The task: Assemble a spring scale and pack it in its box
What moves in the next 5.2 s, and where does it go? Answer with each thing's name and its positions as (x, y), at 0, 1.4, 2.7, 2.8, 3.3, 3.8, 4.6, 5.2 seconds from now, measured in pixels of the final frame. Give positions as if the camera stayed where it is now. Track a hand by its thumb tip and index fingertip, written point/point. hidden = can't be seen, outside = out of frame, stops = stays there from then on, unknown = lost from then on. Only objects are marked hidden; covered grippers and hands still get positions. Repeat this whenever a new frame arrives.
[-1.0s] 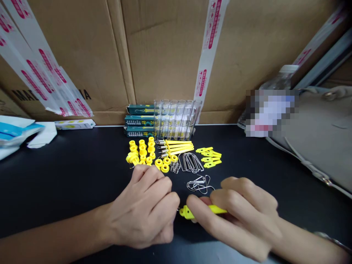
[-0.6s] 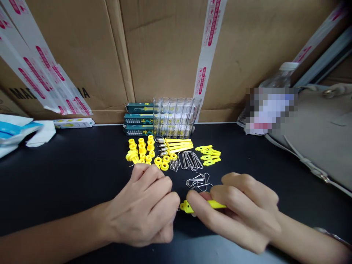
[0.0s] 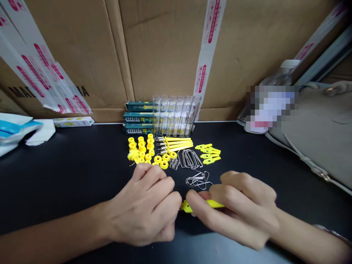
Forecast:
yellow scale rod with spring, cap and hook: hidden hidden (174, 195) (174, 194) (173, 191) (151, 179) (151, 184) (145, 185)
flat yellow slotted pull tab: (199, 205) (188, 194) (182, 190) (182, 189) (188, 188) (189, 178) (176, 195) (175, 197)
left hand: (166, 199)/(165, 209) (164, 197)/(165, 203) (174, 193)/(165, 200) (174, 191)/(166, 200) (174, 196)/(168, 197) (175, 186)/(167, 189) (166, 197)/(167, 186) (56, 124)/(40, 135)
right hand: (195, 185)/(187, 196) (186, 187)/(183, 196) (190, 189)/(179, 193) (191, 189)/(179, 194) (185, 177)/(191, 202) (185, 174)/(181, 177) (181, 196)/(177, 196) (177, 202)/(174, 211)

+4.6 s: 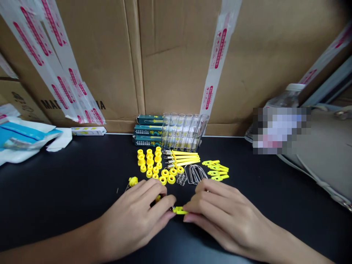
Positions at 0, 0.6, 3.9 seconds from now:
yellow scale rod with spring, cap and hook: (155, 197) (148, 197) (140, 190)
flat yellow slotted pull tab: (181, 210) (179, 213) (172, 209)
left hand: (175, 214)/(175, 202) (78, 133)/(63, 142) unknown
right hand: (190, 215)/(186, 214) (186, 220)/(183, 230) unknown

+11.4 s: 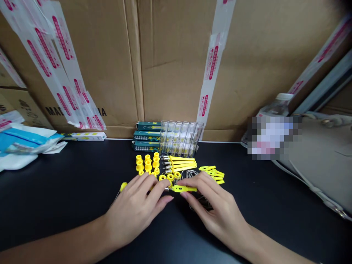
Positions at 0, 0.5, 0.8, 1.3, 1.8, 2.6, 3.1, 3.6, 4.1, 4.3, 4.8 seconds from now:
yellow scale rod with spring, cap and hook: (149, 189) (160, 201) (151, 195) (158, 188) (144, 194) (150, 198) (153, 210) (140, 205) (148, 211) (142, 203) (163, 220)
flat yellow slotted pull tab: (184, 189) (184, 201) (185, 195) (183, 190) (181, 197) (186, 208) (181, 217) (181, 225) (180, 221) (182, 220) (190, 262)
left hand: (171, 196)/(169, 187) (175, 205)/(165, 195) (172, 199)/(167, 196) (169, 193)/(170, 188) (172, 200)/(167, 198) (172, 205)/(173, 200) (172, 214)/(175, 215) (175, 224)/(172, 222) (173, 216)/(173, 214) (174, 214)/(172, 216) (174, 230)/(179, 234)
right hand: (186, 194)/(179, 187) (181, 206)/(179, 203) (183, 200)/(179, 193) (186, 195)/(182, 191) (185, 199)/(181, 197) (188, 209)/(187, 213) (189, 213)/(181, 213) (190, 230)/(184, 218) (190, 231)/(183, 217) (185, 231)/(181, 216) (179, 233)/(167, 216)

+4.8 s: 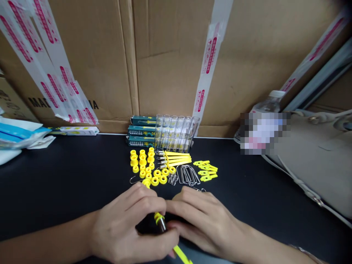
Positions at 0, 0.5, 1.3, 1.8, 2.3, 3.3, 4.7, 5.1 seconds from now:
yellow scale rod with spring, cap and hook: (157, 214) (158, 209) (169, 209) (178, 208) (179, 202) (211, 206) (198, 229) (185, 221)
flat yellow slotted pull tab: (182, 254) (181, 260) (193, 250) (222, 226) (222, 213) (210, 160) (157, 183) (147, 175)
clear plastic scale tube: (159, 133) (159, 133) (159, 133) (159, 133) (157, 131) (153, 211) (138, 167) (142, 172)
left hand: (167, 224)/(172, 228) (164, 228)/(166, 226) (155, 219)/(170, 216) (153, 137)/(150, 125) (161, 131)/(156, 120) (170, 194)/(164, 188) (152, 162)/(138, 159) (162, 179)/(144, 162)
right hand: (172, 227)/(160, 211) (171, 248)/(157, 226) (180, 250)/(169, 238) (197, 221)/(178, 210) (193, 206)/(183, 196) (198, 163)/(186, 171) (171, 206)/(156, 199) (169, 204)/(164, 196)

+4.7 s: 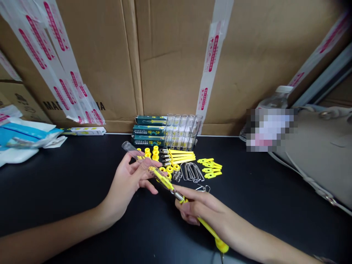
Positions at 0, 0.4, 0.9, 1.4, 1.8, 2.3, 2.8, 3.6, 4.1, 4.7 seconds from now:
yellow scale rod with spring, cap and hook: (201, 221) (189, 213) (181, 198) (172, 194) (171, 194) (161, 187) (161, 187) (170, 205) (170, 203) (162, 193)
flat yellow slotted pull tab: (162, 178) (152, 171) (148, 166) (141, 164) (141, 163) (137, 158) (137, 156) (145, 167) (143, 167) (132, 153)
clear plastic scale tube: (144, 163) (148, 167) (144, 163) (141, 164) (140, 163) (143, 168) (148, 171) (148, 172) (145, 171) (141, 167)
left hand: (156, 158)/(143, 156) (167, 174)/(149, 159) (164, 168)/(145, 158) (165, 171)/(147, 161) (162, 165)/(146, 159) (165, 174)/(148, 163) (170, 181)/(152, 165) (170, 191)/(152, 169) (171, 185)/(152, 169) (162, 170)/(147, 162)
right hand: (176, 199)/(161, 193) (173, 197)/(169, 191) (178, 198)/(171, 178) (172, 202)/(174, 184) (174, 201)/(172, 191) (173, 206)/(174, 185) (172, 206)/(176, 182) (168, 213)/(170, 192) (169, 209)/(174, 191) (170, 213)/(170, 183)

